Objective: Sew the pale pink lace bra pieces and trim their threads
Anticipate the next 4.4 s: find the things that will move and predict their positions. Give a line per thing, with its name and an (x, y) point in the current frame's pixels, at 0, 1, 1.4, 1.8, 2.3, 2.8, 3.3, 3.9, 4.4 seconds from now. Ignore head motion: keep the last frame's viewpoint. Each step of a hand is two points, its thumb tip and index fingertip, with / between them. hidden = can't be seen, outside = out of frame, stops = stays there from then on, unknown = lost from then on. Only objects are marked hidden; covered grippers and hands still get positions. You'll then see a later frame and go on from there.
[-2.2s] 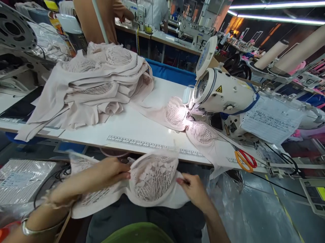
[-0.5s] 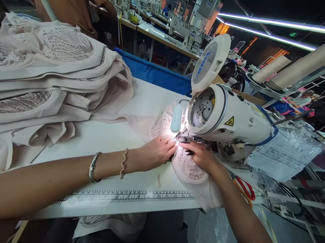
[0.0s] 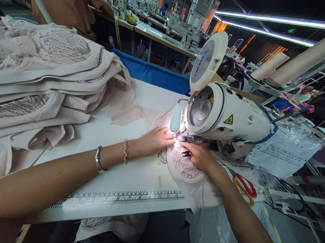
pale pink lace bra: (175, 144) (176, 149) (172, 154) (169, 158) (163, 155) (157, 148) (160, 146) (160, 140) (160, 138)
left hand: (166, 139)/(169, 146) (172, 155)/(175, 151) (168, 144)/(177, 145) (172, 150)/(178, 153) (173, 149)/(175, 152) (170, 152)/(173, 157) (175, 154)/(173, 155) (170, 146)/(174, 147) (171, 153)/(174, 152)
right hand: (190, 151)/(179, 144) (192, 153)/(179, 146) (190, 152)/(178, 144) (190, 151)/(178, 146) (189, 150)/(179, 152) (188, 150)/(176, 147) (187, 150)/(178, 152) (186, 150)/(175, 146) (185, 151)/(177, 152)

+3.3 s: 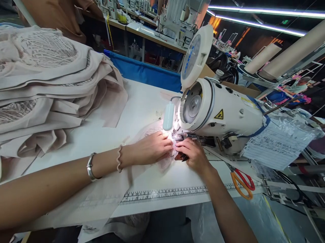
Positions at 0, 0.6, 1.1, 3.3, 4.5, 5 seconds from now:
pale pink lace bra: (155, 145) (155, 139) (154, 137) (152, 113) stops
black thread snips: (184, 157) (183, 155) (183, 158) (183, 153) (198, 199) (163, 198)
left hand: (171, 152)/(169, 153) (166, 145)/(170, 146) (168, 152)/(170, 150) (158, 130)/(158, 124) unknown
right hand: (183, 148)/(175, 151) (182, 148)/(172, 145) (181, 148)/(173, 150) (189, 150)/(178, 151) (189, 186)/(174, 189) (154, 195)/(147, 206)

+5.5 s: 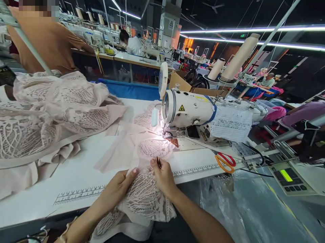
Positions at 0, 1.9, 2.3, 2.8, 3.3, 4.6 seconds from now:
pale pink lace bra: (145, 172) (142, 165) (148, 163) (170, 162) (169, 163) (167, 165)
black thread snips: (159, 163) (155, 173) (163, 168) (175, 147) (171, 143) (166, 149)
right hand: (151, 159)/(156, 170) (147, 175)/(155, 179) (156, 170)/(160, 176) (179, 144)/(177, 148) (168, 141)/(170, 145) (169, 145)/(164, 140)

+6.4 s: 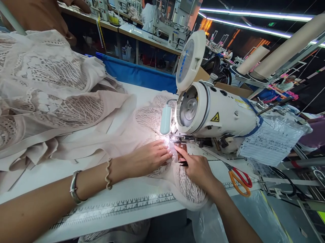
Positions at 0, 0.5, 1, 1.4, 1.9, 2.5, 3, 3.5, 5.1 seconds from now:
pale pink lace bra: (151, 115) (151, 115) (151, 115) (151, 115) (151, 115) (151, 115) (151, 115) (142, 103) outside
pale pink lace bra: (174, 169) (172, 162) (172, 159) (173, 156) (173, 156) (173, 152) (174, 148) (175, 151) (175, 151)
black thread snips: (183, 163) (180, 158) (180, 155) (181, 154) (187, 166) (183, 156) (186, 149) (165, 193) (143, 233)
left hand: (167, 159)/(171, 162) (170, 163)/(166, 158) (169, 162)/(168, 156) (169, 160)/(169, 154) (171, 160)/(171, 155) (171, 161)/(169, 151) (165, 139)/(165, 139) (134, 78)/(138, 87) unknown
right hand: (189, 164)/(176, 148) (185, 157)/(172, 145) (185, 152)/(172, 146) (185, 149)/(172, 146) (191, 158)/(176, 154) (188, 152)/(173, 147) (186, 148)/(183, 141) (162, 188)/(155, 188) outside

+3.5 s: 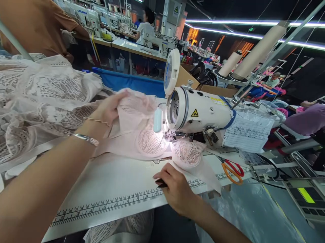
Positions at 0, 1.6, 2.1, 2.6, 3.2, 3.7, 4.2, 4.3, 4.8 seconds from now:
pale pink lace bra: (136, 108) outside outside outside hidden hidden outside outside outside
black thread snips: (162, 184) (142, 212) outside outside (183, 237) outside outside outside outside
right hand: (159, 180)/(153, 181) (124, 233)/(139, 228) outside outside outside outside outside outside outside

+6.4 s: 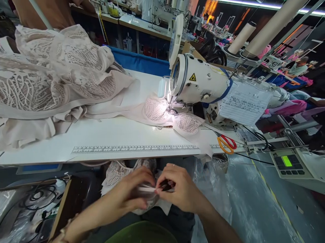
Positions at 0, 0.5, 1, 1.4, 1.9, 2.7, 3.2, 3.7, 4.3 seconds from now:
pale pink lace bra: (151, 196) (157, 190) (156, 189) (156, 189) (159, 186) (158, 188) (156, 188) stops
black thread snips: (167, 186) (173, 186) (173, 182) (176, 178) (178, 175) (172, 174) (165, 174) (162, 172) (166, 169)
left hand: (149, 198)/(152, 188) (155, 179)/(151, 194) (155, 178)/(150, 193) (155, 177)/(149, 190) (154, 178)/(150, 190) (165, 174)/(161, 181) (161, 171)/(162, 179) (159, 174)/(159, 182) (160, 172)/(155, 172)
right hand: (158, 190)/(160, 190) (159, 191)/(164, 183) (161, 188)/(164, 185) (164, 180)/(165, 178) (168, 170)/(172, 175) (163, 173)/(166, 170) (168, 168)/(163, 172) (159, 173)/(162, 171) (160, 170)/(161, 175)

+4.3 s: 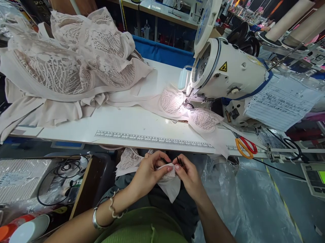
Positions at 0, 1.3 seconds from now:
pale pink lace bra: (169, 179) (157, 165)
black thread snips: (181, 163) (199, 163)
left hand: (174, 166)/(169, 164) (138, 160)/(137, 160)
right hand: (175, 163)/(175, 169) (188, 161)/(188, 160)

